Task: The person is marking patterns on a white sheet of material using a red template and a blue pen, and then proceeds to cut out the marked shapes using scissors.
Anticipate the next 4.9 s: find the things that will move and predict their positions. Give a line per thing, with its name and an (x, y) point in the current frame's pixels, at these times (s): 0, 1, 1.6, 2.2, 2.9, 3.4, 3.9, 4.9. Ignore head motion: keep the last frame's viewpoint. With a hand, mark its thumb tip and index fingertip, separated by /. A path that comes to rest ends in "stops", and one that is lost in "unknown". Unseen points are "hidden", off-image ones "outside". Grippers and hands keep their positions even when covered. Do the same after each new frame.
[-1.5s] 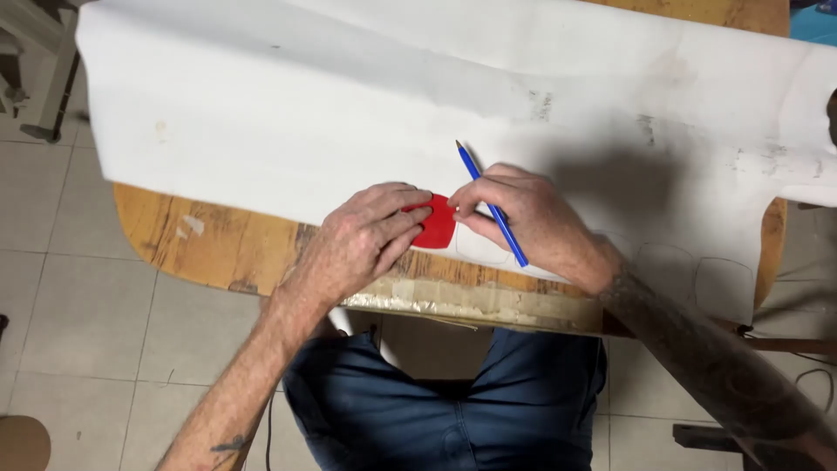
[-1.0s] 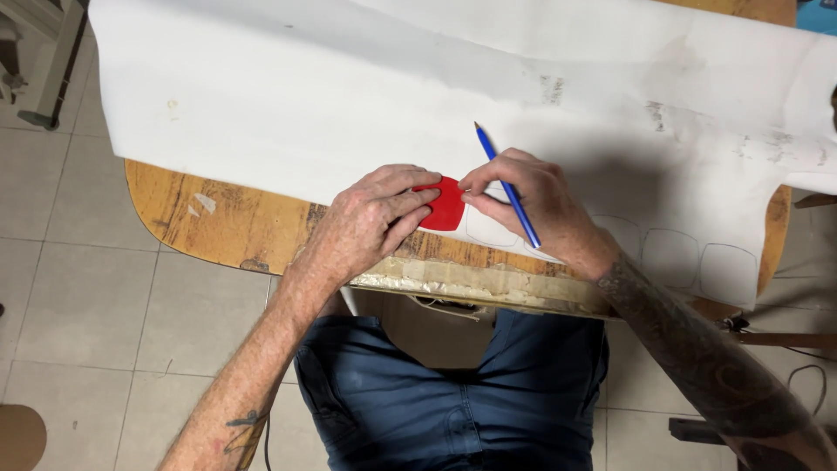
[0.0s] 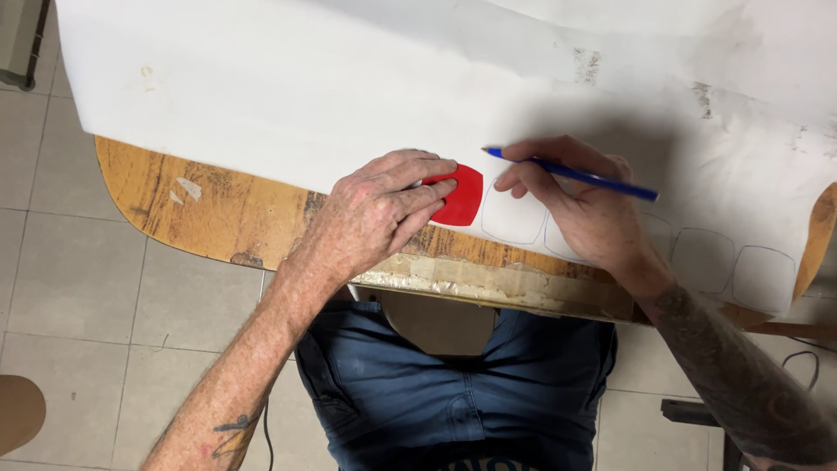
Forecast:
blue pen: (570, 173) (514, 196) (483, 215) (482, 217) (512, 229) (534, 226) (549, 218) (553, 192)
left hand: (444, 203)/(454, 189) (445, 209)/(445, 197) (436, 201)/(436, 197) (445, 202)/(437, 193) (439, 185)/(440, 201) (432, 194)/(431, 197) (433, 211)/(458, 199) (433, 213)/(459, 203)
right hand: (515, 164)/(503, 155) (464, 217)/(457, 207) (436, 220)/(435, 214) (440, 220)/(436, 212) (466, 233)/(458, 225) (485, 231)/(479, 223) (496, 229)/(494, 221) (501, 204)/(501, 201)

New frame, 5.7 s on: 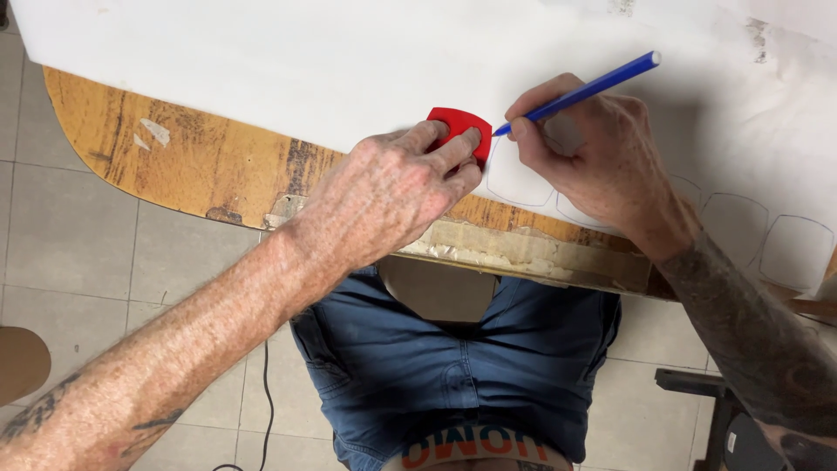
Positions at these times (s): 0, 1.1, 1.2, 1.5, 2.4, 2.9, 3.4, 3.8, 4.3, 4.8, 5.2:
red template: (459, 136) (437, 150) (437, 151) (429, 153) (428, 158) (428, 152) (435, 143) (443, 136) stops
blue pen: (577, 94) (439, 48) (434, 55) (435, 88) (433, 98) (435, 81) (444, 47) (449, 30) (462, 22) (469, 27) (493, 41)
left hand: (438, 174)/(465, 158) (479, 246)/(454, 159) (479, 251)/(460, 153) (509, 282)/(454, 167) (508, 277)/(454, 166) (512, 276)/(454, 158) (511, 265)/(458, 148) (501, 262)/(463, 152) (492, 249)/(462, 160) stops
right hand: (522, 121)/(515, 118) (407, 102)/(407, 115) (403, 108)/(407, 120) (411, 129)/(416, 142) (403, 142)/(402, 141) (404, 123)/(410, 132) (411, 98)/(417, 106) (416, 80)/(419, 87) (429, 74)/(427, 76) (433, 77)/(431, 78) (455, 82)/(452, 86)

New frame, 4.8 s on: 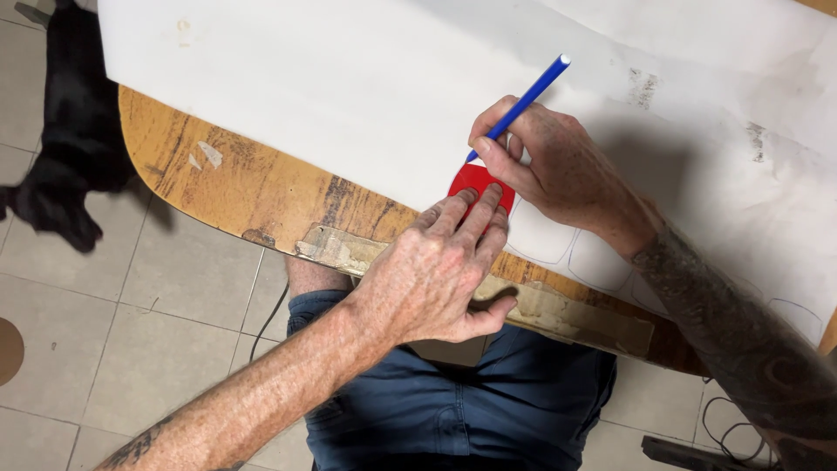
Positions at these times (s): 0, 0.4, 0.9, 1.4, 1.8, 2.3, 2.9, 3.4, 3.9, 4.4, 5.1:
red template: (480, 191) (484, 191) (491, 191) (494, 191) (496, 193) (497, 192) (500, 203) outside outside outside hidden
blue pen: (519, 107) (543, 120) (593, 149) (615, 148) (611, 156) (616, 151) (724, 73) outside outside outside outside
left hand: (514, 302)/(498, 217) (515, 301)/(499, 221) (520, 295)/(502, 216) (517, 290)/(506, 213) (519, 290)/(508, 215) (518, 284)/(506, 213) (479, 226)/(499, 165) outside outside outside outside
right hand: (481, 144)/(479, 144) (500, 150)/(495, 152) (540, 170)/(534, 170) (547, 166)/(545, 170) (544, 176)/(545, 170) (550, 171)/(547, 168) (667, 122)/(670, 153) outside outside outside outside

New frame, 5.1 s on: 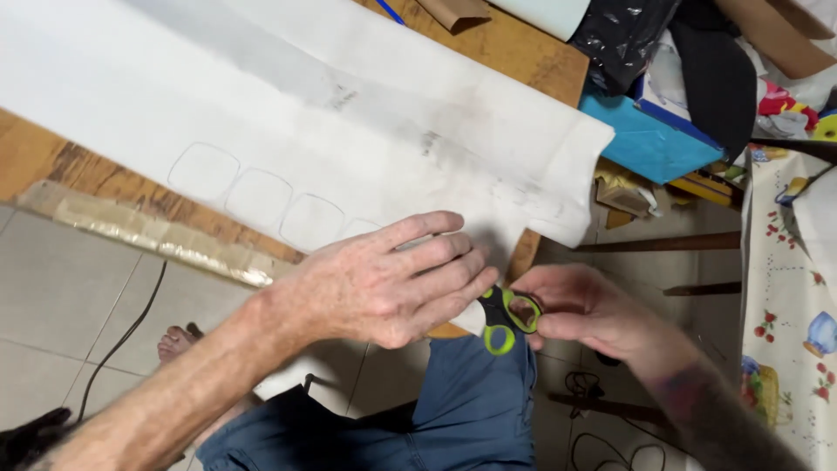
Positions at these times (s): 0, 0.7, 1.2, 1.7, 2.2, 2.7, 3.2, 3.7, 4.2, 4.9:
green and black scissors: (497, 311) (545, 417) (561, 385) (575, 325) (534, 298) (523, 295) stops
white sheet of material: (301, 111) (301, 111) (301, 111) (301, 111) (383, 179) (391, 184) stops
left hand: (469, 292)/(493, 272) (519, 396)/(512, 402) (545, 358)/(534, 359) (469, 317)/(484, 300) (481, 321)/(481, 303) (491, 328)/(477, 305) (485, 330)/(477, 313) stops
right hand: (535, 332)/(506, 312) (548, 421)/(533, 407) (562, 397)/(552, 398) (601, 354)/(592, 363) (552, 315)/(557, 328) (538, 316)/(549, 325) (540, 319)/(550, 329) (544, 316)/(562, 320) (538, 316)/(564, 321) (551, 313)/(570, 323)

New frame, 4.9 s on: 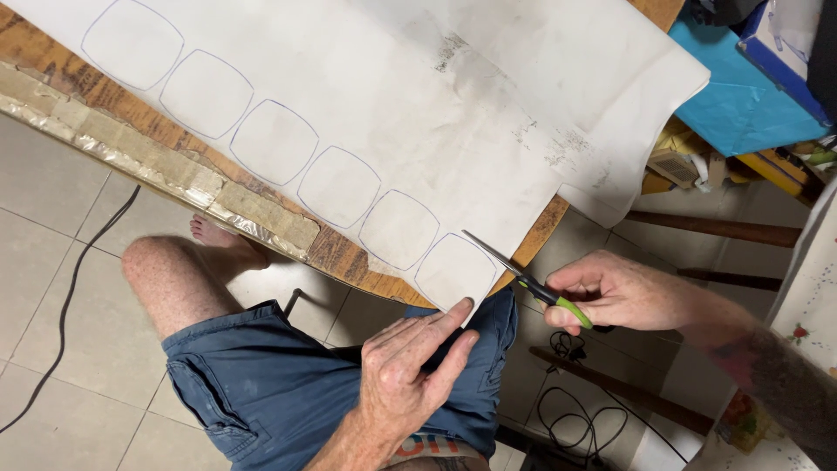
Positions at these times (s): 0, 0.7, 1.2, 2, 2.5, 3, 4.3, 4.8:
green and black scissors: (530, 284) (511, 266) (511, 267) (484, 246) (475, 244) (482, 245) (448, 221) (418, 203)
white sheet of material: (403, 111) (389, 105) (376, 104) (338, 96) (321, 96) (321, 96) (279, 82) (242, 67)
left hand: (473, 332)/(465, 304) (475, 345)/(463, 309) (472, 347)/(463, 313) (472, 357)/(462, 318) (472, 357)/(462, 318) (470, 359)/(460, 320) (468, 363)/(454, 320) (469, 375)/(450, 324)
right hand: (560, 310)/(580, 330) (515, 303)/(549, 314) (519, 299)/(560, 317) (491, 288)/(539, 306) (483, 278)/(527, 304) (494, 285)/(537, 296) (462, 257)/(518, 255) (434, 235)/(486, 244)

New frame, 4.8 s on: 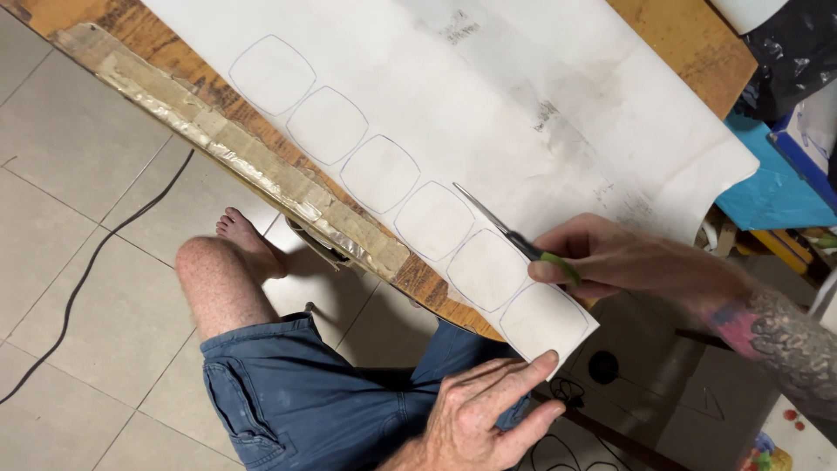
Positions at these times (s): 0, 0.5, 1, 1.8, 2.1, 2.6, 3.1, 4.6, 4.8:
green and black scissors: (518, 241) (507, 236) (506, 236) (479, 213) (479, 212) (461, 185) (451, 184) (397, 139) (397, 137)
white sheet of material: (490, 128) (484, 128) (483, 128) (474, 121) (473, 118) (467, 108) (461, 101) hidden (499, 86)
left hand: (560, 403)/(549, 353) (556, 399)/(546, 355) (553, 401)/(544, 353) (552, 402)/(543, 357) (552, 404)/(541, 357) (550, 409)/(538, 360) (540, 407)/(534, 360) unknown
right hand: (537, 272)/(574, 285) (524, 268)/(568, 279) (521, 272)/(564, 280) (489, 246)/(534, 253) (487, 245)/(536, 254) (472, 214)/(516, 222) (464, 216)/(505, 224) (411, 174)/(440, 188) (410, 171)/(439, 187)

